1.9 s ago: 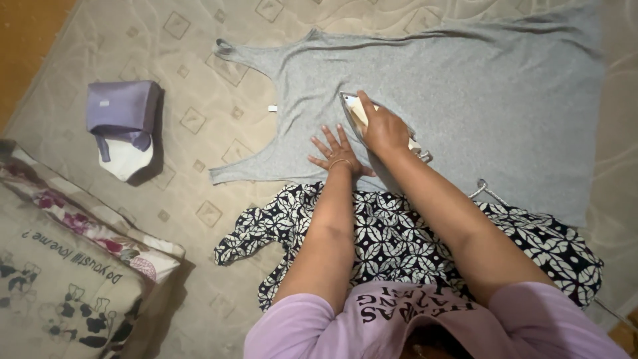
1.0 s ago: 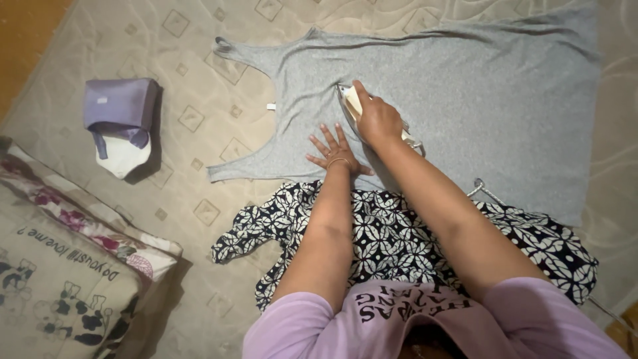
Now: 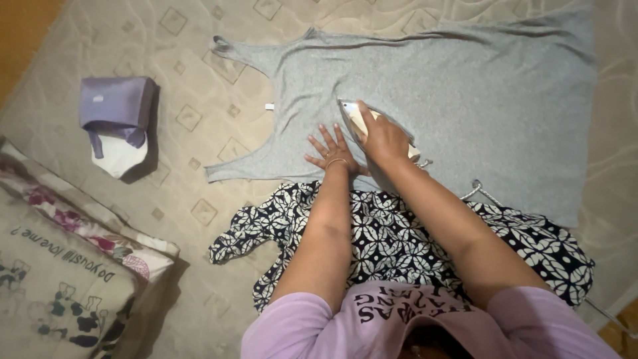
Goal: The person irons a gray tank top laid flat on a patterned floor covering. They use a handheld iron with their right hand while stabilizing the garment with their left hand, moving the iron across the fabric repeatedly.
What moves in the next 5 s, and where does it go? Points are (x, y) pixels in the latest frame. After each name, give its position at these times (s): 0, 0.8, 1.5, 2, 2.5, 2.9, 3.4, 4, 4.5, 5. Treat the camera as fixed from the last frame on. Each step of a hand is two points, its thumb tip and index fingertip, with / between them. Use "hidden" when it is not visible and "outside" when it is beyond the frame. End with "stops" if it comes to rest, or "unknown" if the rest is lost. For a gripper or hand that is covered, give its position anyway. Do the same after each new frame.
right hand: (355, 126)/(359, 99) (350, 119)/(357, 94) (349, 120)/(355, 94) (363, 140)/(360, 106) (352, 124)/(356, 98) (345, 114)/(352, 90) (356, 131)/(357, 100) (352, 128)/(354, 99) (355, 131)/(355, 99) (346, 116)/(351, 90)

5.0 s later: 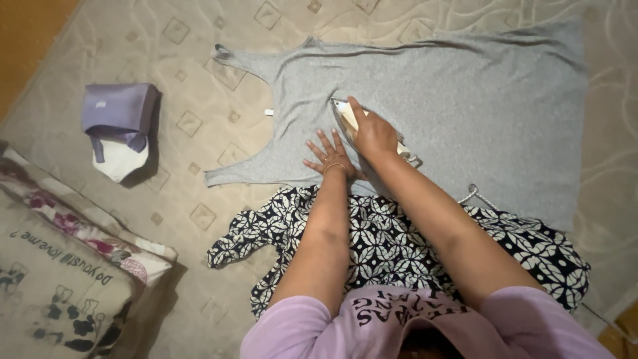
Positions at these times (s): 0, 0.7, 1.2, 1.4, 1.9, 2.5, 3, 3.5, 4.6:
cream clothes iron: (370, 134) (370, 133) (373, 136) (386, 137) (502, 125) (555, 139) (494, 137) (508, 87) (552, 99)
right hand: (346, 122)/(351, 97) (349, 127)/(351, 98) (347, 126)/(352, 101) (363, 130)/(369, 104) (500, 105)/(529, 78) (558, 124)/(603, 97) (495, 133)/(500, 96) (509, 59)/(537, 35) (557, 72)/(590, 55)

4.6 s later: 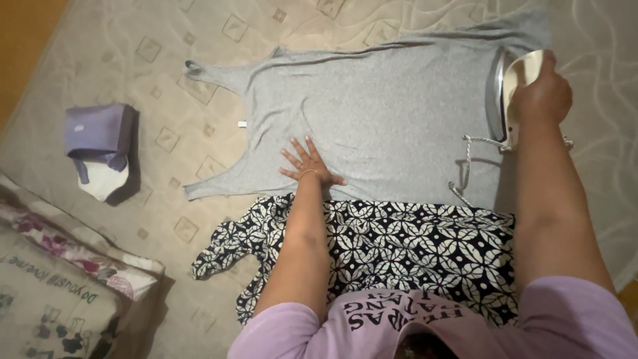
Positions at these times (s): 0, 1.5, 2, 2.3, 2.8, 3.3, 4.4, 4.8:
cream clothes iron: (517, 99) (506, 103) (485, 133) (463, 157) (446, 156) (424, 156) (400, 149) (402, 156)
left hand: (346, 183)/(304, 137) (346, 182)/(303, 137) (346, 181)/(307, 138) (337, 193)/(315, 155) (332, 181)/(321, 163) (324, 146)/(326, 141) (337, 169)/(333, 165) (337, 175)/(332, 170)
right hand: (519, 72)/(547, 55) (508, 78)/(536, 60) (485, 119)/(502, 92) (454, 154)/(454, 132) (425, 153)/(444, 140) (415, 152)/(422, 137) (379, 144)/(395, 137) (392, 151)/(398, 144)

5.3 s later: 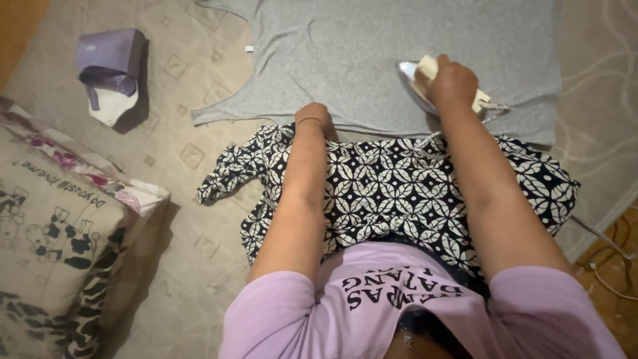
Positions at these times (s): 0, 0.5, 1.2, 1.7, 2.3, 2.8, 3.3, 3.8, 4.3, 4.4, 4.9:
cream clothes iron: (439, 88) (431, 96) (509, 105) (425, 108) (470, 98) (520, 98) (439, 99) (441, 97) (449, 87) (438, 93) (406, 79)
left hand: (330, 140)/(322, 127) (327, 129)/(320, 120) (321, 115)/(319, 111) (321, 123)/(318, 116) (319, 121)/(318, 116) (321, 125)/(318, 118) (322, 125)/(319, 117) (322, 121)/(309, 97) (327, 129)/(300, 85) (329, 126)/(298, 82) (339, 132)/(296, 82)
right hand: (415, 78)/(435, 73) (414, 92)/(426, 82) (486, 93)/(514, 84) (401, 116)/(417, 100) (445, 87)/(469, 78) (503, 80)/(528, 77) (411, 97)/(433, 87) (416, 89)/(441, 81) (426, 80)/(450, 70) (413, 90)/(435, 77) (384, 67)/(406, 61)

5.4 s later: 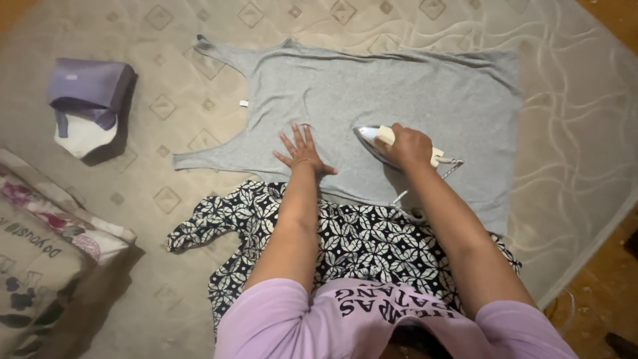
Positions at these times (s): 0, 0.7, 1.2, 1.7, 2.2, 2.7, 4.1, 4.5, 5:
cream clothes iron: (394, 148) (384, 141) (378, 146) (378, 159) (369, 142) (373, 154) (373, 158) (370, 147) (374, 160)
right hand: (376, 142)/(393, 136) (366, 133)/(383, 128) (363, 131)/(380, 132) (362, 148)/(376, 142) (353, 126)/(370, 127) (357, 137)/(374, 139) (358, 143)/(375, 144) (355, 129)/(372, 131) (358, 146)/(375, 146)

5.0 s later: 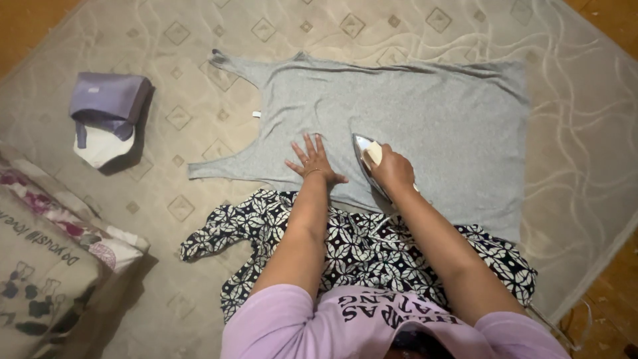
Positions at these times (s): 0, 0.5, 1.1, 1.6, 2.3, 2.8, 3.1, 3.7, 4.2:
cream clothes iron: (381, 168) (376, 154) (378, 164) (377, 156) (375, 155) (378, 167) (377, 163) (375, 158) (374, 158)
right hand: (365, 154)/(382, 153) (361, 136)/(378, 139) (363, 148)/(379, 149) (362, 141)/(378, 142) (359, 138)/(376, 141) (362, 154)/(378, 152) (362, 148)/(378, 149) (360, 143)/(376, 143) (359, 143)/(375, 144)

